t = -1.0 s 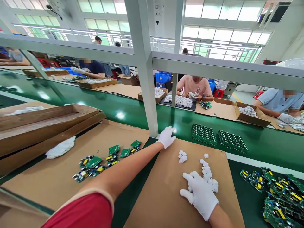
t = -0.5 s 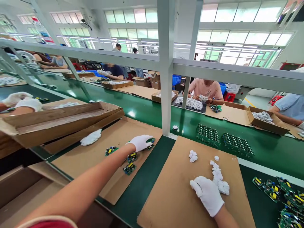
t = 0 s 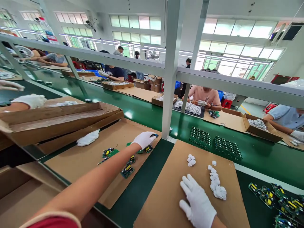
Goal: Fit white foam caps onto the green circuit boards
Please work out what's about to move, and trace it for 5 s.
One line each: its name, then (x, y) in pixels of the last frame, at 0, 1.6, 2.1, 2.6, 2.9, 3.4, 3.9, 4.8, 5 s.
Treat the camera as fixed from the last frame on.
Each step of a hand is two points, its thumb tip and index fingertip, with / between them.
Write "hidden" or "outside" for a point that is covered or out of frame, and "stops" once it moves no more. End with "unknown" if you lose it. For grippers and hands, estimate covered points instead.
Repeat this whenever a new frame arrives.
green circuit board: (153, 136) (186, 156) (192, 169) (192, 172) (193, 174) (193, 175) (197, 176) (196, 174) (195, 174)
left hand: (159, 137)/(158, 137) (187, 158)/(191, 155) (196, 177)/(198, 169) (195, 180)/(198, 168) (198, 179)/(200, 172) (202, 180)/(201, 181) (198, 173)/(200, 182) (200, 177)/(199, 182) (201, 179)/(200, 180)
right hand: (184, 199)/(181, 182) (196, 182)/(196, 171) unknown

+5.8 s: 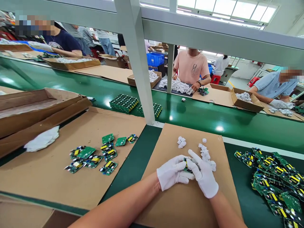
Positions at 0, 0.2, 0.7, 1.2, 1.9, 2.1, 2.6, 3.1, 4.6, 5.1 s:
green circuit board: (188, 165) (188, 164) (188, 164) (188, 158) (188, 157) (190, 159) (184, 153) (172, 118) hidden hidden
white foam cap: hidden hidden hidden (188, 162) (187, 161) (188, 161) (184, 157) (173, 120) hidden hidden
left hand: (187, 163)/(191, 162) (187, 162)/(188, 163) (189, 164)/(190, 162) (193, 162)/(195, 165) (185, 154)/(193, 162) (188, 158)/(193, 164) (187, 155)/(188, 154) (177, 121)/(173, 115) (195, 159)/(197, 155) (182, 149)/(184, 142)
right hand: (189, 161)/(187, 150) (190, 161)/(186, 152) (191, 160)/(186, 151) (188, 160)/(183, 153) (191, 158)/(184, 151) (185, 162)/(184, 151) (194, 156)/(190, 146) (184, 165)/(179, 156) (194, 154)/(193, 147) (203, 152)/(195, 151)

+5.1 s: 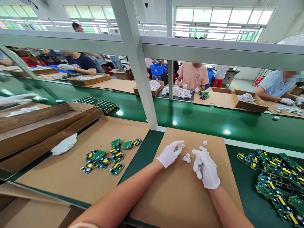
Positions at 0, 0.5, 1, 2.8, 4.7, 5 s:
green circuit board: (137, 142) (137, 139) (136, 136) (182, 153) (185, 157) (187, 158)
left hand: (182, 150)/(183, 144) (146, 144)/(150, 138) (141, 141)/(140, 133) (186, 158)/(188, 152) (190, 159)/(192, 160) (189, 157)/(193, 161)
right hand: (201, 153)/(193, 152) (196, 159)/(192, 171) (188, 164)/(185, 162) (193, 160)/(192, 154) (188, 162)/(192, 148) (186, 163)/(186, 153)

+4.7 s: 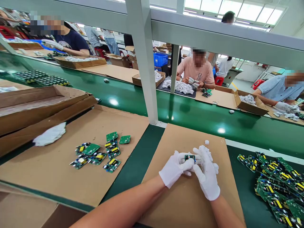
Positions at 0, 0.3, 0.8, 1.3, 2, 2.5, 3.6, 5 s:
left hand: (196, 161)/(197, 161) (195, 159)/(198, 163) (199, 164)/(196, 166) (194, 159)/(195, 164) (192, 157)/(196, 161) (193, 159)/(195, 163) (194, 159)/(195, 168) (199, 167)/(198, 165)
right hand: (193, 163)/(197, 148) (190, 164)/(189, 152) (193, 162)/(190, 151) (191, 166)/(187, 157) (192, 163)/(189, 156) (192, 165)/(189, 158) (194, 160)/(187, 152) (194, 159)/(189, 152)

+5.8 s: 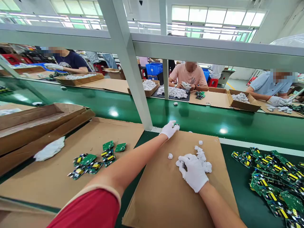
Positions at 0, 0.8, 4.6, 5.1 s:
green circuit board: (175, 125) (89, 116) stops
green circuit board: (121, 148) hidden (165, 144) (155, 141)
white foam cap: (176, 127) (109, 117) stops
left hand: (179, 127)/(176, 122) (137, 144)/(141, 137) (170, 145)/(171, 142) (161, 140)/(162, 138)
right hand: (183, 164)/(179, 159) (184, 164)/(180, 160) (181, 167)/(177, 164) (166, 199)/(165, 176)

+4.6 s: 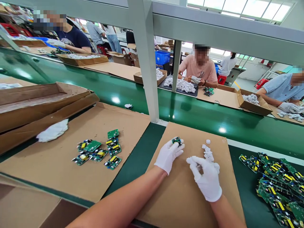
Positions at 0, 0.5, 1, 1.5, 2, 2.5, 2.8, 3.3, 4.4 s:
green circuit board: (177, 141) (167, 135) (167, 136) (168, 134) (171, 136) (189, 152) (188, 155) (189, 156) (191, 157)
left hand: (180, 142)/(180, 139) (170, 135)/(170, 133) (169, 134)/(170, 132) (170, 134)/(171, 132) (174, 137)/(176, 135) (192, 155)/(194, 151) (192, 160)/(194, 150) (191, 160)/(195, 153) (196, 159)/(196, 163)
right hand: (189, 165)/(185, 162) (173, 196)/(171, 172) (166, 217)/(165, 175) (170, 198)/(172, 166) (184, 166)/(183, 159) (197, 162)/(198, 158) (198, 163)/(199, 159) (197, 163)/(197, 160) (192, 162)/(194, 149)

